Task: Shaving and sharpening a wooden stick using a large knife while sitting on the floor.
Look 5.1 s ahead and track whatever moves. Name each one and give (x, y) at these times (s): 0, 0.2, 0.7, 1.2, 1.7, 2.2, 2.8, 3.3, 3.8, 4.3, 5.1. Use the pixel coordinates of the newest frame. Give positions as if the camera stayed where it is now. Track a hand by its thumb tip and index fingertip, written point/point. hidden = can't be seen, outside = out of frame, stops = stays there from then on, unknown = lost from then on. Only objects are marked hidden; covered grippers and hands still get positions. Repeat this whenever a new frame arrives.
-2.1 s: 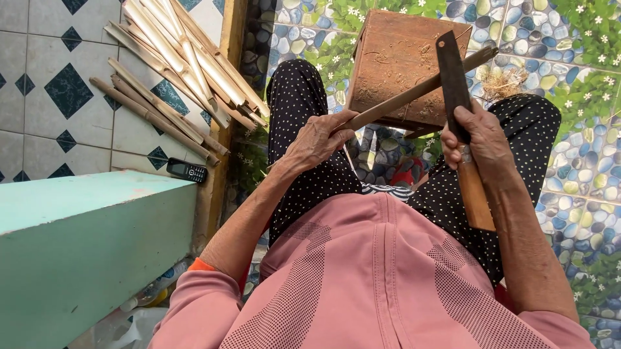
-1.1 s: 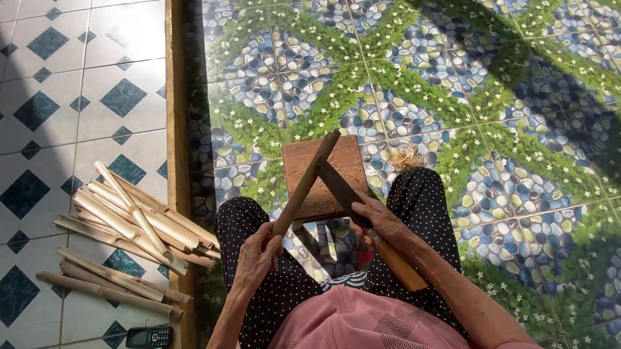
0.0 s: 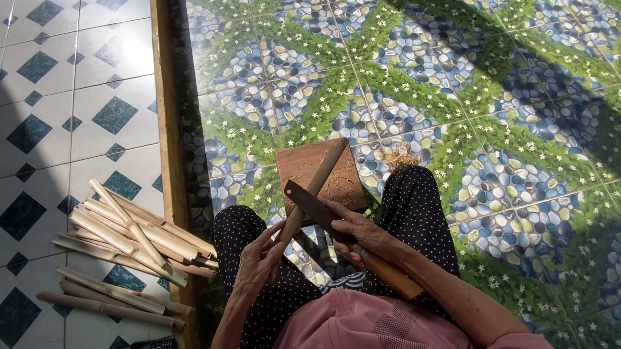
large knife with wooden handle: (347, 236) (345, 240) (340, 237) (354, 215) (370, 198) (331, 256) (347, 225) (334, 246) (357, 216) (355, 220) (386, 197)
split bamboo stick: (305, 202) (304, 210) (304, 208) (303, 214) (304, 219) (297, 208) (296, 224) (299, 220) (297, 225) (298, 223) (291, 225)
left hand: (282, 243)/(285, 221) (284, 246)/(285, 226) (291, 257)/(284, 224) (284, 259)/(285, 229) (282, 263)/(286, 233) (284, 249)/(280, 234) (284, 253)/(276, 243) (283, 249)/(276, 240) (281, 250)/(275, 242) (281, 249)/(273, 237) (278, 248)/(272, 243)
right hand: (331, 225)/(316, 201) (331, 231)/(317, 209) (329, 229)/(313, 206) (342, 207)/(331, 183) (361, 191)/(349, 172) (317, 247)/(301, 230) (335, 213)/(322, 199) (319, 236)/(306, 217) (345, 203)/(332, 191) (341, 206)/(330, 192) (373, 181)/(364, 172)

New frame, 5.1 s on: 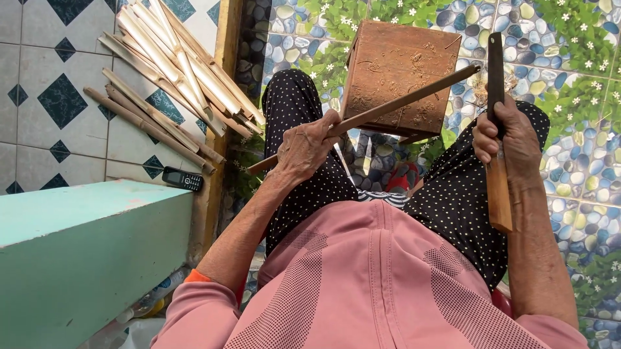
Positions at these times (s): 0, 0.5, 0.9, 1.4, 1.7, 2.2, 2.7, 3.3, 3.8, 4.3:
large knife with wooden handle: (497, 131) (447, 137) (485, 125) (482, 125) (473, 132) (423, 151) (423, 155) (476, 135) (435, 125) (410, 118)
split bamboo stick: (364, 118) (368, 117) (373, 119) (376, 117) (373, 97) (377, 109) (377, 108) (362, 116) (343, 134) (339, 122)
left hand: (338, 138)/(335, 130) (344, 138)/(345, 128) (344, 139)/(342, 136) (343, 140)/(341, 135) (346, 127)/(349, 101) (351, 139)/(349, 124) (354, 140)/(350, 126) (344, 142)/(341, 136) (343, 144)/(355, 132) (334, 129)/(343, 118)
right hand: (494, 105)/(487, 89) (447, 118)/(475, 74) (485, 102)/(499, 65) (481, 107)/(513, 62) (471, 113)/(470, 76) (416, 134)/(411, 98) (415, 136)/(409, 101) (470, 109)/(470, 82) (433, 112)/(422, 109) (402, 112)/(402, 83)

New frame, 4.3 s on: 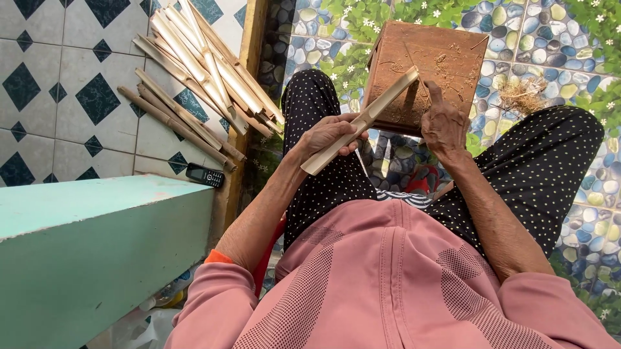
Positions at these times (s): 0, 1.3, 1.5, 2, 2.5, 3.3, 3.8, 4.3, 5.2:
large knife with wooden handle: (435, 118) (426, 110) (421, 117) (427, 106) (430, 102) (411, 111) (420, 110) (438, 100) (413, 114)
left hand: (358, 128)/(366, 118) (360, 132)/(368, 122) (358, 134)/(367, 121) (358, 132)/(367, 120) (358, 132)/(366, 120) (356, 137)/(360, 118) (354, 138)/(361, 118) (355, 138)/(362, 117) (352, 142)/(359, 119)
right hand: (426, 113)/(427, 83) (424, 118)/(425, 89) (419, 122)/(419, 91) (424, 112)/(429, 81) (421, 115)/(432, 78) (401, 105)/(397, 83) (409, 101)/(405, 84) (427, 86)/(425, 76) (398, 106)/(394, 91)

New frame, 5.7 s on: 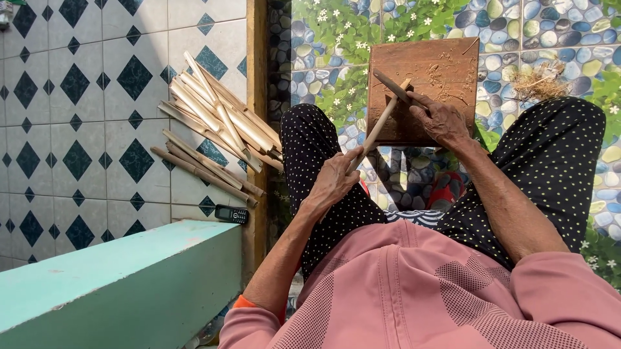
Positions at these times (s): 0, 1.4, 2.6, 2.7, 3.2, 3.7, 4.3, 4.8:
large knife with wooden handle: (427, 111) (439, 112) (421, 117) (423, 115) (424, 119) (440, 104) (408, 128) (436, 105)
split bamboo stick: (367, 146) (373, 133) (369, 134) (370, 132) (370, 133) (370, 132) (362, 128) (361, 128)
left hand: (355, 172)/(361, 146) (351, 162)/(360, 144) (347, 165)/(356, 143) (348, 166)/(357, 144) (348, 164)/(356, 143) (348, 165)/(357, 144) (343, 161)/(354, 138) (341, 163)/(355, 140)
right hand: (410, 108)/(408, 93) (427, 109)/(434, 90) (411, 118)/(409, 101) (415, 118)/(412, 100) (417, 122)/(414, 104) (431, 105)/(432, 92) (402, 129)/(399, 110) (425, 107)/(424, 92)

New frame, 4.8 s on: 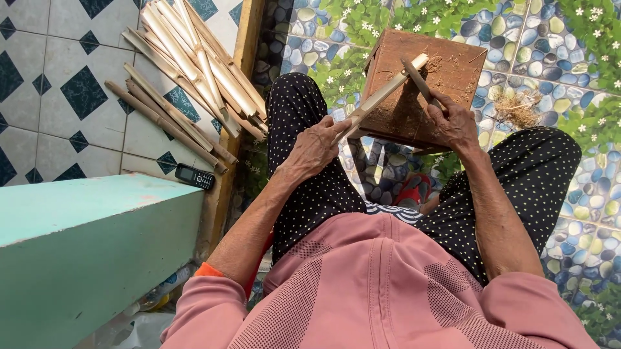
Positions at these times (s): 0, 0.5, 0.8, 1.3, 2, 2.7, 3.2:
large knife with wooden handle: (438, 107) (446, 103) (446, 102) (448, 105) (410, 126) (436, 106) (435, 105)
split bamboo stick: (362, 112) (361, 112) (360, 113) (366, 116) (370, 117) (371, 117) (375, 116)
left hand: (333, 145)/(352, 123) (331, 145)/(351, 121) (331, 146)/(352, 122) (329, 147)/(354, 124) (342, 145)/(353, 127) (342, 144)/(354, 127) (347, 143)/(358, 130)
right hand: (427, 106)/(429, 90) (438, 98)/(440, 87) (437, 98)/(441, 87) (447, 101)/(448, 94) (401, 124)/(401, 105) (427, 106)/(431, 92) (435, 108)/(434, 96)

